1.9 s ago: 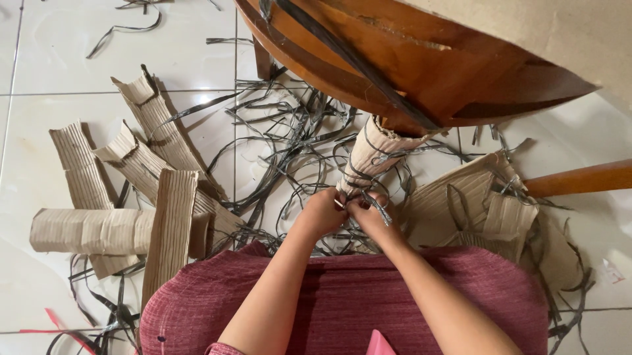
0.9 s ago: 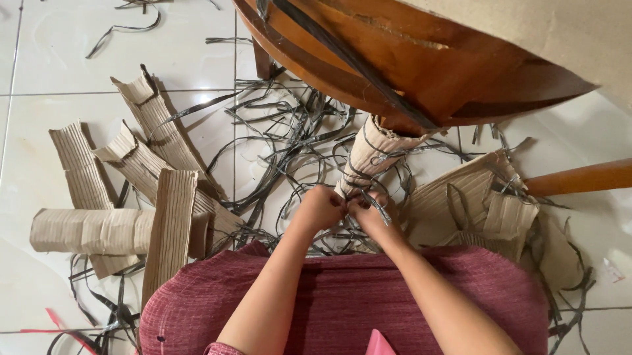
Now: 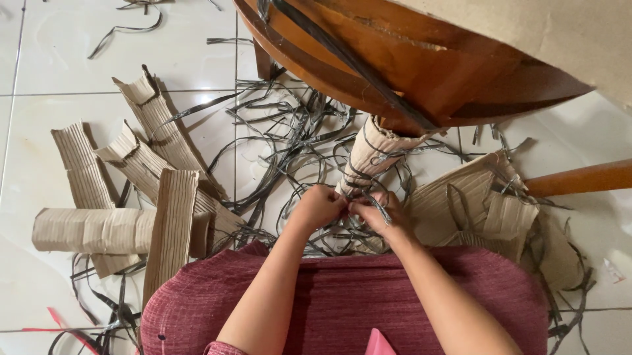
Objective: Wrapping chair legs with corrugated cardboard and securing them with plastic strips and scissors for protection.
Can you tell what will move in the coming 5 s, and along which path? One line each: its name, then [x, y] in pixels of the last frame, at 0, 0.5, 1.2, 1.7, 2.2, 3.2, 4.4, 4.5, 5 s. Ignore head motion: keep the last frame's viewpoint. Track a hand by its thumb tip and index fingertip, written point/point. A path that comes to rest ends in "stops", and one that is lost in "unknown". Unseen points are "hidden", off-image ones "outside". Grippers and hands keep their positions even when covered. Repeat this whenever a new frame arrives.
wooden chair with cardboard-covered seat: [442, 49] [442, 49] [442, 49] [442, 49] [442, 49] [442, 49] [442, 49] [442, 49] outside
left hand: [341, 202]/[341, 208] [348, 205]/[348, 209] [347, 203]/[344, 206] [346, 205]/[344, 205] [342, 204]/[344, 204] [349, 250]/[345, 242] [356, 257]/[361, 256] [358, 236]/[353, 219] [363, 209]/[348, 186]
right hand: [348, 204]/[355, 208] [351, 204]/[355, 214] [354, 205]/[357, 204] [346, 204]/[352, 200] [344, 207]/[351, 206] [354, 248]/[350, 247] [373, 248]/[367, 243] [413, 225]/[408, 217] [402, 118]/[404, 105]

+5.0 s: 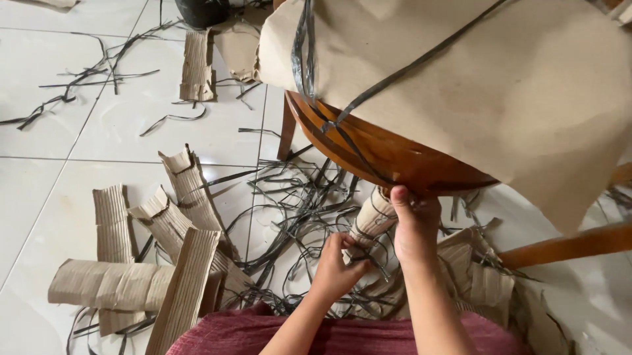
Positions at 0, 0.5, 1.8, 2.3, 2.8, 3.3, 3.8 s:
wooden chair with cardboard-covered seat: [434, 99] [455, 84] [499, 124] [509, 120] [487, 175] [451, 148] [452, 119]
left hand: [365, 265]/[353, 245] [362, 260]/[359, 248] [347, 235]/[347, 230] [342, 228]/[340, 222] [332, 234]/[311, 200] [334, 244]/[319, 233] [386, 242]/[366, 211]
right hand: [398, 187]/[398, 180] [472, 172]/[468, 157] [362, 175]/[374, 151] [381, 188]/[377, 192] [411, 269]/[415, 258] [478, 260]/[449, 231] [527, 202]/[503, 181]

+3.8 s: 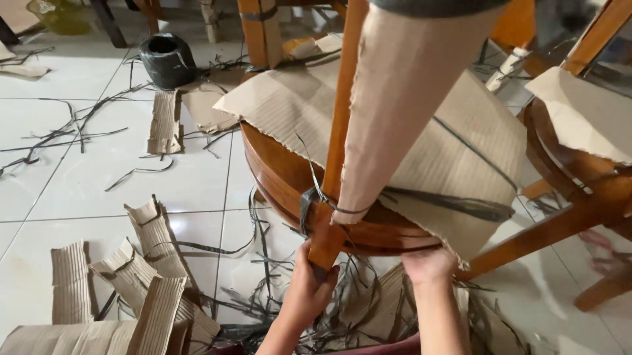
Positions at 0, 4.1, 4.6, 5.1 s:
long corrugated cardboard strip: [158, 317] [366, 289] [349, 273] [325, 296]
right hand: [448, 221]/[429, 205] [371, 300]/[368, 298] [354, 292]/[349, 282] [343, 296]/[348, 305]

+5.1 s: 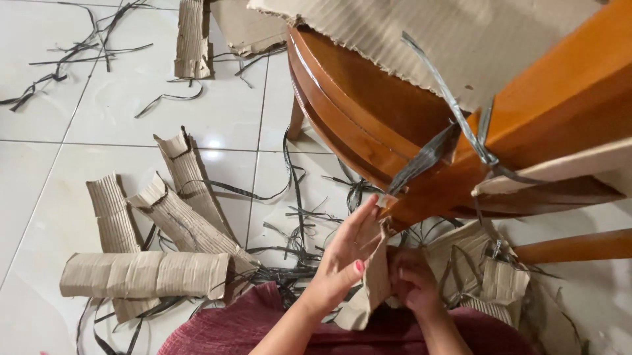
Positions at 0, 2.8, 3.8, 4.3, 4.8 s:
long corrugated cardboard strip: [373, 276] [404, 229] [395, 231] [394, 228] [394, 225]
right hand: [392, 274]/[396, 282] [320, 289]/[321, 260] [351, 262]/[340, 265] [355, 256]/[347, 257] [357, 260]/[347, 260]

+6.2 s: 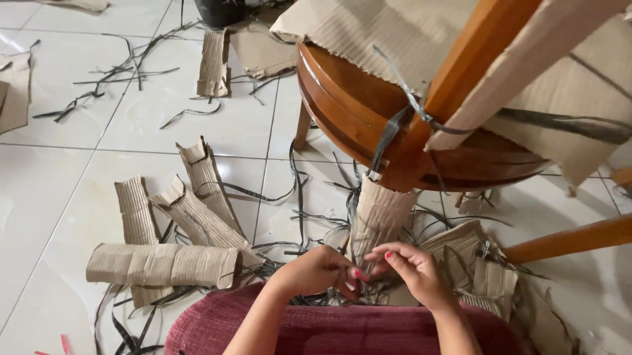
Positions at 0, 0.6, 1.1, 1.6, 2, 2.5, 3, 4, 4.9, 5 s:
dark plastic tying strip: [363, 276] [368, 267] [358, 258] [363, 259] [355, 258] [338, 252] [332, 253] [387, 239] [396, 260] [384, 260]
left hand: [358, 273]/[358, 289] [370, 273]/[381, 247] [344, 238]/[352, 230] [334, 235]/[349, 224] [315, 264]/[329, 260] [304, 256]/[303, 246] [309, 249]/[306, 246] [330, 246]/[335, 235] [362, 251]/[367, 249] [368, 245]/[373, 238]
right hand: [386, 256]/[372, 256] [376, 267]/[371, 263] [373, 267]/[369, 267] [417, 246]/[409, 248] [376, 273]/[376, 283] [311, 288]/[311, 275] [319, 280]/[316, 269] [387, 254]/[388, 246] [412, 236]/[413, 237] [390, 249]/[390, 248]

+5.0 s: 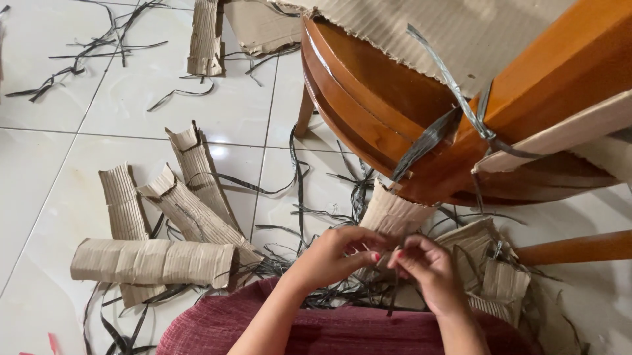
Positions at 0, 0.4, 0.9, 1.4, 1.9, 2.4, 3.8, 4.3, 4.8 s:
dark plastic tying strip: [394, 271] [371, 249] [351, 227] [348, 222] [346, 220] [346, 215] [350, 225] [357, 254] [349, 246]
left hand: [378, 256]/[383, 247] [368, 229]/[367, 232] [335, 202]/[335, 211] [382, 250]/[385, 248] [378, 246]/[362, 258] [375, 241]/[361, 253] [368, 247]/[355, 255] [357, 254]/[353, 259] [339, 259]/[341, 269]
right hand: [399, 257]/[400, 256] [377, 265]/[377, 260] [373, 265]/[369, 254] [372, 260]/[366, 246] [376, 259]/[371, 256] [352, 275]/[349, 273] [376, 263]/[370, 258] [353, 276]/[352, 273] [351, 280]/[344, 279]

